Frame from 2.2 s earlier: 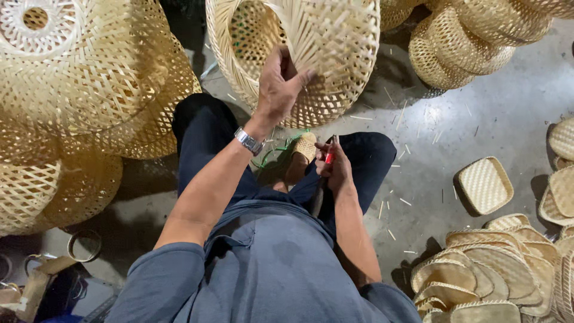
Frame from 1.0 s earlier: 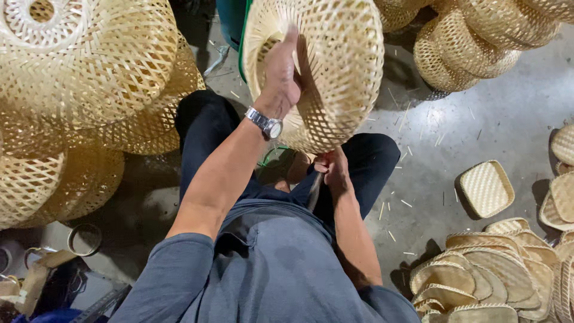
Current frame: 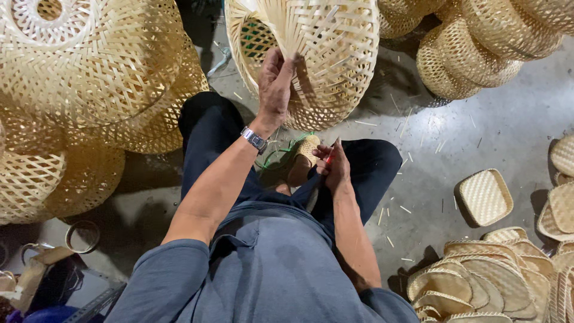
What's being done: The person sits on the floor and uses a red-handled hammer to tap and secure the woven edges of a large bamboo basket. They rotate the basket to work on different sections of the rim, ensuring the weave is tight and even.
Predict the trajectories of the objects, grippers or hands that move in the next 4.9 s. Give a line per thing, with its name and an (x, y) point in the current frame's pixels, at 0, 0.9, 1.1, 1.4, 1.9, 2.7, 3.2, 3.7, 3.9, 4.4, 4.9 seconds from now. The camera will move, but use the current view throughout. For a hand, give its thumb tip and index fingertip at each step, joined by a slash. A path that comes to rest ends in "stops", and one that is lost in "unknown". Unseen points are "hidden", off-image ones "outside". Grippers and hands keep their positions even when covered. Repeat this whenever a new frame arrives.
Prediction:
round woven bamboo basket: (303, 50) (298, 68) (305, 74) (306, 83) (307, 85) (289, 80) (306, 76) (307, 76) (307, 76) (302, 82) (305, 86)
red-handled knife tool: (328, 162) (403, 122) (392, 120) (385, 117) (385, 116) (371, 147) (377, 140) (390, 135) (398, 135) (405, 129) (406, 129)
left hand: (293, 56)/(297, 48) (297, 98)/(288, 95) (297, 103)/(284, 101) (293, 107)/(287, 95) (296, 109)/(291, 99) (243, 82)/(262, 83) (175, 91)/(211, 70) (191, 88)/(213, 75) (192, 84)/(218, 67) (186, 74)/(214, 56) (196, 70)/(223, 62)
right hand: (340, 139)/(321, 148) (374, 107)/(388, 90) (351, 126)/(369, 93) (346, 138)/(366, 95) (345, 138)/(366, 103) (385, 114)/(370, 114) (393, 122)/(374, 119) (391, 128)/(378, 126) (392, 126)/(387, 136) (390, 120)/(385, 110) (397, 120)/(389, 123)

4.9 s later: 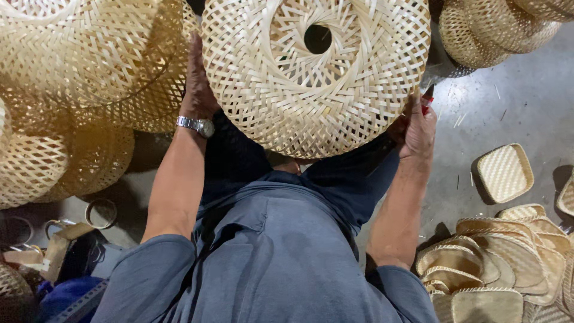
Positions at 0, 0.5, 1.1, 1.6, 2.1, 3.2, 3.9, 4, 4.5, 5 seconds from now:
round woven bamboo basket: (315, 58) (340, 40) (120, 24) (88, 37) (131, 57) stops
red-handled knife tool: (424, 106) (422, 107) (353, 144) (350, 144) (348, 144) (336, 138) (335, 118) (324, 119) (337, 112) (370, 95)
left hand: (195, 40)/(225, 32) (211, 83)/(211, 39) outside/(4, 51) outside outside (220, 181)/(213, 174) (240, 202)/(232, 199) (241, 206)/(233, 203) (245, 206)/(237, 204) (260, 197)/(253, 201)
right hand: (415, 95)/(406, 99) (431, 85)/(410, 79) (348, 117)/(343, 116) (348, 117)/(337, 120) (345, 117)/(335, 119) (329, 116)/(333, 118) (329, 110)/(328, 108) (320, 113)/(316, 110) (325, 107)/(327, 107) (363, 97)/(356, 93)

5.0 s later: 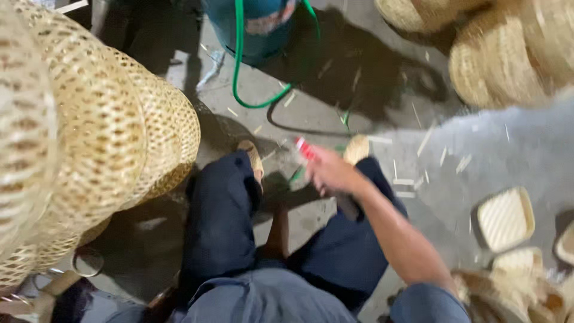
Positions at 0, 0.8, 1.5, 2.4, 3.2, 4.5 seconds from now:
red-handled knife tool: (316, 163) (282, 127) (283, 138) (363, 157) (369, 41) outside
low wooden stool: (276, 238) (321, 213) (314, 219) hidden hidden hidden
left hand: (207, 254)/(201, 255) (252, 244)/(250, 250) (253, 224)/(251, 223) (236, 237)/(237, 234) outside (212, 265)/(174, 273)
right hand: (308, 165)/(301, 160) (277, 132)/(270, 128) (273, 144)/(274, 139) (347, 133)/(346, 142) (373, 48)/(364, 37) outside

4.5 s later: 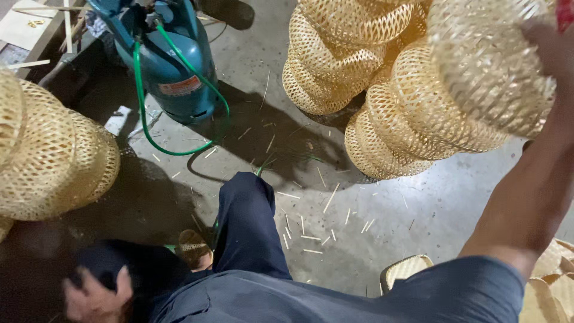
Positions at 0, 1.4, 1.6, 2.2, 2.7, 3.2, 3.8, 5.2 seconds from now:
round woven bamboo basket: (495, 63) (50, 309) outside (35, 320) (43, 311) (41, 319) outside outside
red-handled knife tool: (564, 16) (179, 219) (159, 229) (150, 229) (163, 217) (162, 216) (168, 218) outside
left hand: (126, 264)/(80, 265) outside outside outside outside outside outside outside
right hand: (511, 50)/(534, 35) (164, 228)/(170, 224) (143, 245)/(151, 232) (140, 241)/(140, 229) (155, 224)/(149, 217) (156, 223)/(154, 219) (159, 205)/(150, 199) outside/(50, 313)

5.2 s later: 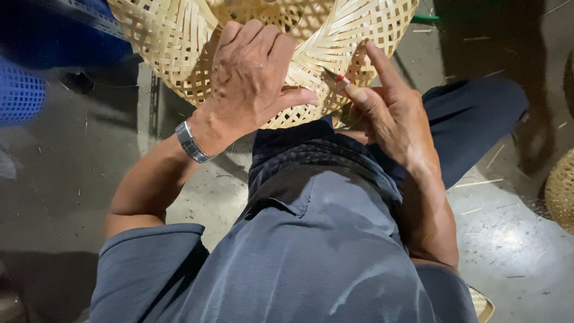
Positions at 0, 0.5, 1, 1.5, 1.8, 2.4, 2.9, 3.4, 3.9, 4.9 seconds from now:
round woven bamboo basket: (267, 40) (276, 49) (310, 52) (321, 49) (322, 51) (323, 57) (312, 49) (295, 43) (291, 42) (301, 41)
red-handled knife tool: (343, 84) (343, 88) (424, 84) (427, 83) (426, 81) (432, 90) (410, 109) (369, 117) (363, 108) (414, 111)
left hand: (316, 104)/(280, 61) (317, 108)/(282, 56) (307, 63)/(272, 70) (323, 63)/(289, 81) (330, 67)/(297, 79) (324, 64)/(322, 64) (316, 62)/(318, 55) (328, 71)/(323, 67) (338, 77)/(331, 69) (337, 80)/(336, 63)
right hand: (355, 91)/(374, 47) (349, 95)/(371, 45) (442, 79)/(416, 84) (412, 83)/(404, 79) (407, 74)/(405, 82) (461, 70)/(437, 53) (401, 113)/(422, 94) (351, 119)/(401, 71) (349, 108)/(385, 57) (417, 113)/(412, 97)

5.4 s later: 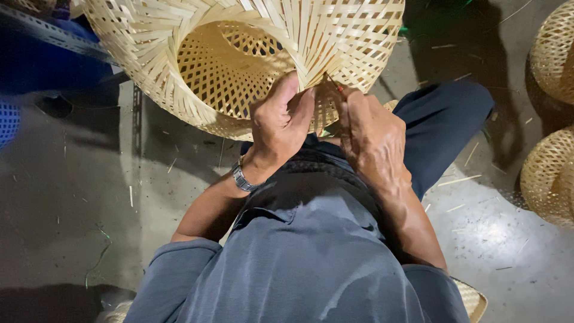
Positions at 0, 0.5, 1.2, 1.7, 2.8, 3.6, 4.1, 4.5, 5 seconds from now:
round woven bamboo basket: (247, 49) (249, 51) (247, 51) (237, 50) (243, 53) (240, 50) (225, 49) (230, 48) (220, 47)
red-handled knife tool: (341, 91) (336, 95) (342, 86) (338, 90) (330, 91) (331, 92) (327, 96) (349, 81) (338, 87)
left hand: (312, 88)/(310, 70) (308, 91)/(308, 73) (310, 90)/(308, 73) (310, 89)/(310, 71) (304, 87)/(302, 75) (307, 90)/(302, 75) (309, 87)/(300, 73) (303, 89)/(302, 67) (300, 89)/(296, 73)
right hand: (341, 106)/(344, 99) (337, 107)/(345, 109) (344, 105)/(346, 96) (339, 103)/(345, 105) (333, 106)/(340, 105) (329, 101)/(337, 97) (325, 101)/(331, 98) (346, 83)/(349, 81) (338, 102)/(343, 97)

